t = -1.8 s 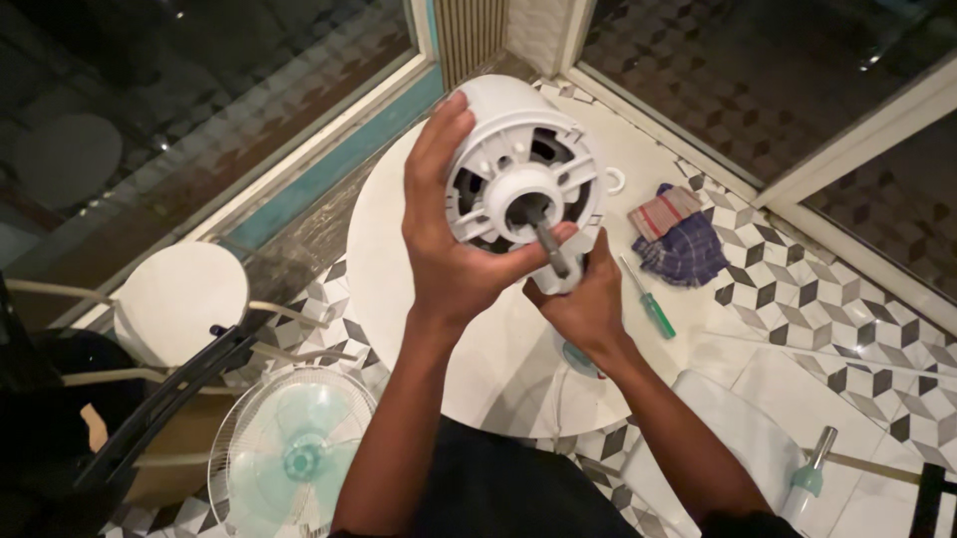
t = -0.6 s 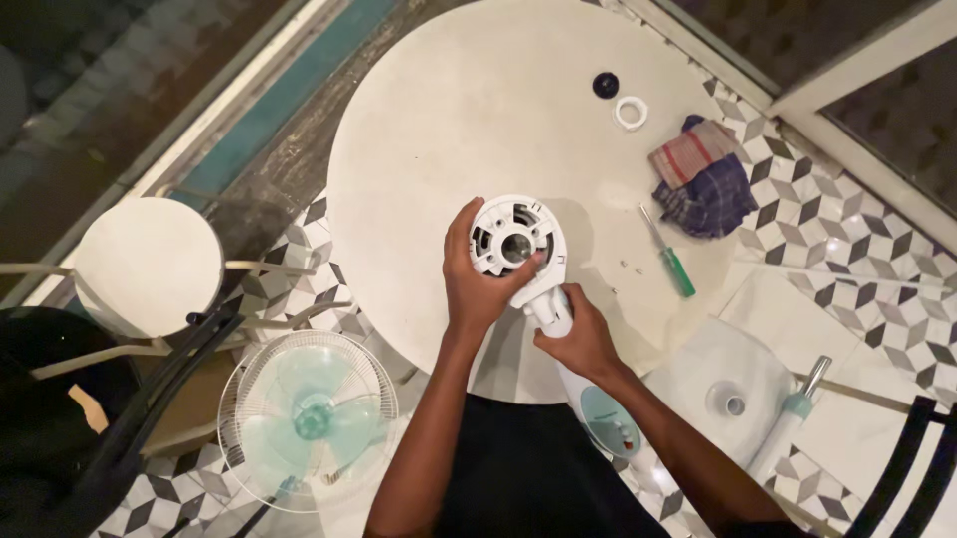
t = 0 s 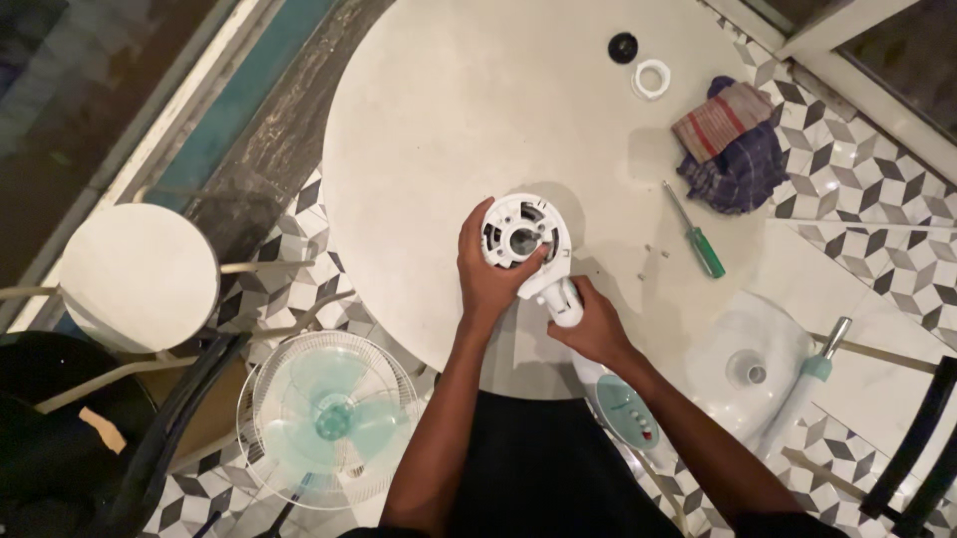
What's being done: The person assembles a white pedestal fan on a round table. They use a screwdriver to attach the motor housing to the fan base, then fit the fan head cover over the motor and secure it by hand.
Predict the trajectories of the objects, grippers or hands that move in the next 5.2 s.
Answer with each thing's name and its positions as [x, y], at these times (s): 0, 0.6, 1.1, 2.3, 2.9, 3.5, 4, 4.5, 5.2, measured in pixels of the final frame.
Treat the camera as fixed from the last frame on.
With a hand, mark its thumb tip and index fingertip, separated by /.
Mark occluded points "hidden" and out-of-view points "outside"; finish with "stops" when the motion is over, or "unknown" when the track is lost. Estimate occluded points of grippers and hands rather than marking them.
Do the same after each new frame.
white fan motor head with neck and control panel: [525, 244] [526, 237] [534, 249] [609, 28] [641, 2] [709, 20] [689, 36] [717, 65] [694, 49]
left hand: [542, 246]/[489, 198] [545, 247]/[494, 193] [549, 269]/[496, 199] [625, 90]/[503, 22] [649, 91]/outside [734, 137]/outside [741, 141]/[581, 11] [791, 198]/[600, 50] [712, 165]/[642, 62]
right hand: [550, 324]/[563, 281] [552, 326]/[569, 285] [554, 330]/[576, 287] [548, 189]/[607, 146] [556, 177]/[623, 130] [589, 175]/[681, 103] [594, 181]/[657, 131] [603, 213]/[675, 146] [604, 229]/[675, 164]

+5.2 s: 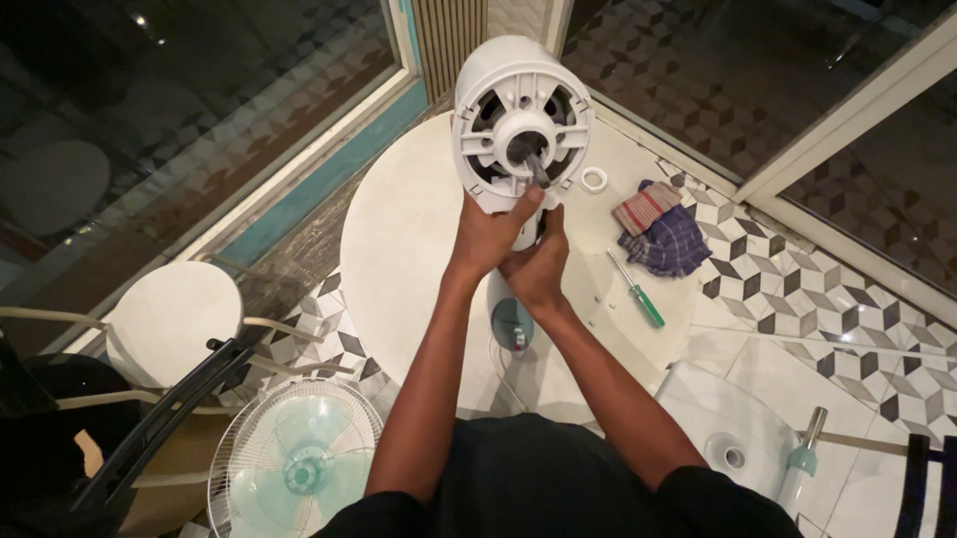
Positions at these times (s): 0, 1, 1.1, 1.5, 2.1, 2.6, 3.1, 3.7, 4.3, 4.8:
white fan motor head with neck and control panel: [522, 129] [516, 151] [514, 151] [519, 154] [541, 162] [519, 168] [527, 152] stops
small metal screw: [610, 306] [610, 306] [610, 306] [610, 293] [610, 261] [611, 201] [572, 213] [579, 207] [660, 196] [612, 210]
left hand: [541, 189]/[501, 138] [538, 213]/[511, 180] [535, 217]/[508, 183] [542, 224]/[518, 194] [571, 238]/[497, 173] [547, 239]/[462, 165] [560, 227]/[489, 149] [558, 223]/[518, 164] [555, 218]/[506, 152] [553, 226]/[510, 166]
right hand: [490, 236]/[530, 196] [615, 295]/[619, 284] [614, 299]/[618, 287] [608, 292]/[608, 292] [600, 240]/[594, 238] [611, 197]/[623, 159] [569, 195]/[601, 148] [572, 192]/[608, 149] [653, 189]/[662, 176] [608, 200]/[616, 190]

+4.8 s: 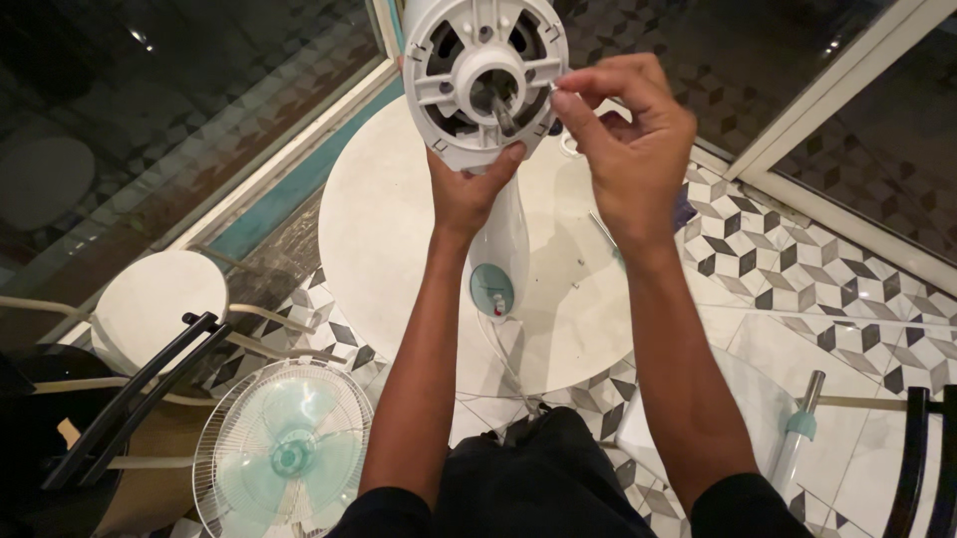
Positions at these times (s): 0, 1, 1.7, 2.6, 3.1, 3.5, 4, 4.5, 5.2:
white fan motor head with neck and control panel: [486, 75] [487, 84] [475, 79] [493, 89] [494, 85] [489, 87] [486, 93] [486, 94] [499, 103]
small metal screw: [553, 87] [537, 89] [523, 83] [553, 101] [548, 104] [541, 97] [532, 98] [531, 99] [543, 113]
left hand: [517, 152]/[473, 96] [522, 163]/[436, 89] [515, 158]/[461, 96] [526, 168]/[427, 91] [524, 167]/[465, 98] [520, 169]/[475, 110] [518, 173]/[499, 137] [523, 175]/[497, 136] [534, 183]/[448, 101]
right hand: [559, 97]/[565, 85] [538, 96]/[576, 60] [533, 100]/[543, 87] [558, 106]/[567, 105] [550, 117]/[562, 113] [549, 112]/[558, 106] [540, 119]/[548, 102] [539, 116]/[548, 97] [546, 120]/[591, 83]

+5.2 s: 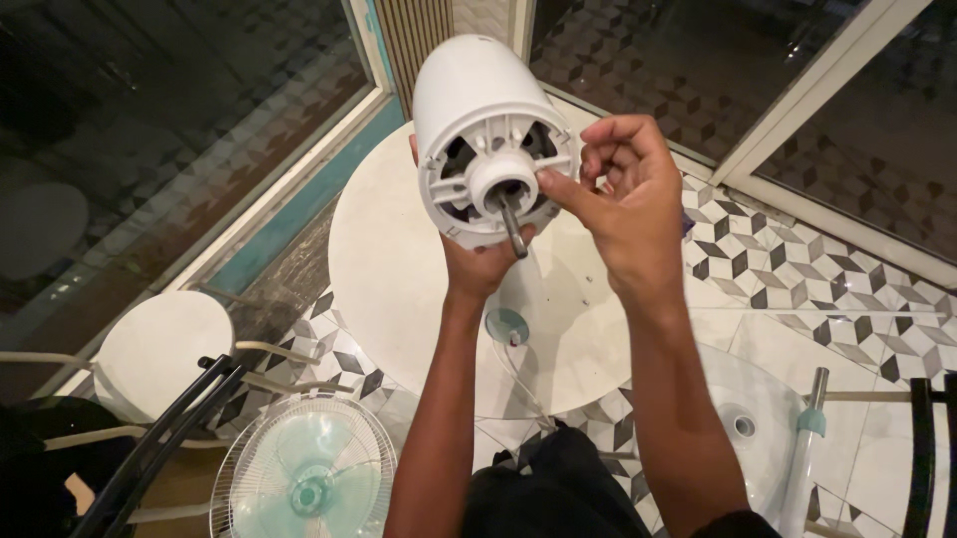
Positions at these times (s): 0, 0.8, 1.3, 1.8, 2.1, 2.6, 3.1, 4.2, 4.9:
white fan motor head with neck and control panel: [492, 152] [502, 158] [511, 165] [491, 195] [483, 208] [497, 231] [467, 211] [470, 193] [455, 221]
green-handled screwdriver: hidden hidden hidden hidden [608, 242] [619, 267] [684, 254] [677, 271] [641, 337]
small metal screw: [538, 172] [557, 180] hidden hidden hidden hidden hidden [556, 193] [529, 248]
left hand: [532, 228]/[441, 152] [548, 231]/[424, 156] [561, 248]/[431, 166] [551, 276]/[460, 213] [542, 288]/[468, 237] [533, 303]/[485, 269] [545, 271]/[520, 244] [548, 249]/[535, 232] [536, 287]/[514, 253]
right hand: [542, 175]/[583, 138] [562, 185]/[571, 111] [573, 211]/[589, 137] [603, 243]/[594, 170] [594, 239]/[605, 229] [616, 273]/[627, 265] [690, 283]/[708, 252] [705, 329]/[735, 286] [715, 382]/[710, 352]

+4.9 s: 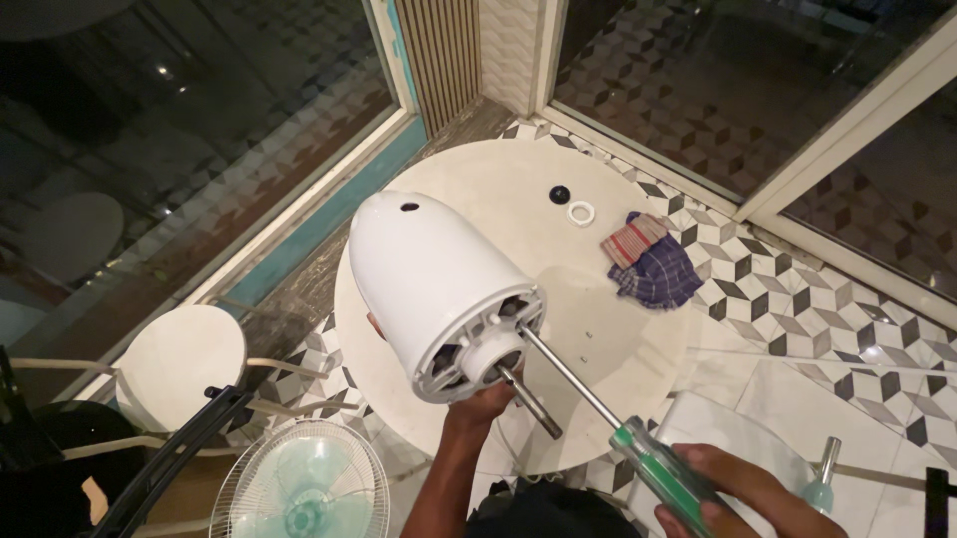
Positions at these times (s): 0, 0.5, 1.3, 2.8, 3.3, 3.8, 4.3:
white fan motor head with neck and control panel: [444, 300] [444, 345] [457, 334] [462, 299] [480, 278] [488, 291] [487, 304]
green-handled screwdriver: [630, 436] [661, 497] [680, 483] [678, 413] [682, 390] [691, 399] [706, 398]
small metal screw: [520, 327] hidden hidden [553, 320] [569, 304] [576, 331] [590, 357]
left hand: [522, 377]/[503, 335] [507, 415]/[470, 368] [522, 400]/[463, 345] [557, 384]/[471, 305] [556, 346]/[414, 310] [556, 352]/[413, 313] [559, 355]/[412, 335]
right hand: [702, 503]/[700, 465] [713, 490]/[688, 474] [718, 504]/[694, 485] [742, 461]/[768, 455] [682, 446]/[694, 400] [700, 434]/[726, 393] [725, 430]/[736, 395]

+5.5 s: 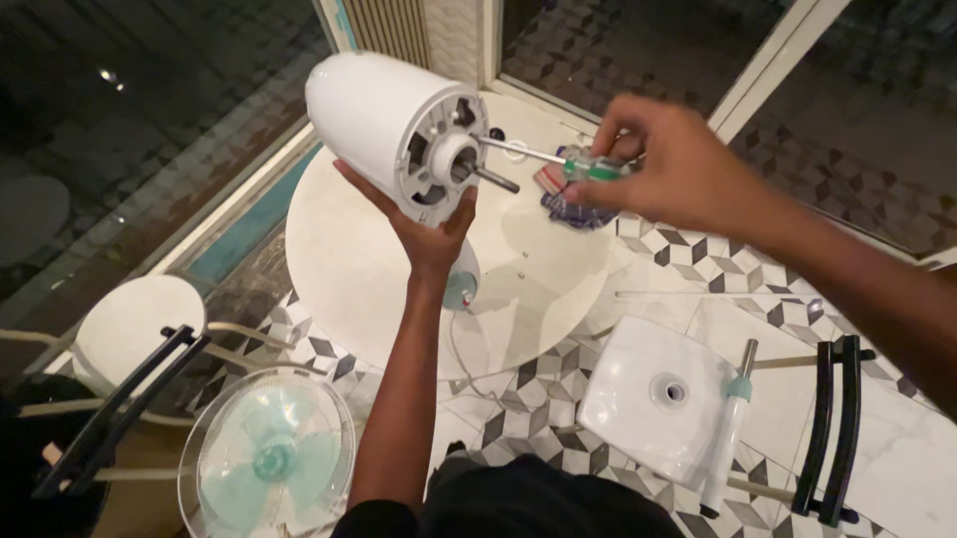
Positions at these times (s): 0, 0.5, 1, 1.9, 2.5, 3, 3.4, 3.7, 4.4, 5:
white fan motor head with neck and control panel: [404, 136] [405, 143] [416, 145] [412, 149] [418, 158] [412, 153] [434, 166] [408, 174] [407, 184] [416, 141]
green-handled screwdriver: [576, 164] [563, 184] [581, 204] [567, 222] [611, 232] [563, 253] [574, 272] [571, 270] [555, 263] [555, 263]
small metal screw: [477, 138] [475, 142] [492, 151] [484, 150] hidden hidden hidden hidden hidden hidden
left hand: [475, 190]/[341, 167] [477, 197]/[347, 176] [483, 206]/[356, 175] [474, 209]/[354, 176] [461, 237]/[446, 213] [440, 237]/[384, 169] [460, 250]/[443, 218] [457, 262]/[442, 238] [465, 277]/[441, 247] [455, 235]/[346, 171]
right hand: [572, 182]/[591, 161] [570, 197]/[586, 175] [589, 218]/[611, 194] [573, 209]/[574, 255] [615, 236]/[605, 262] [552, 252]/[556, 267] [558, 267]/[568, 283] [561, 270]/[576, 274] [520, 276]/[518, 272] [506, 256]/[504, 255]

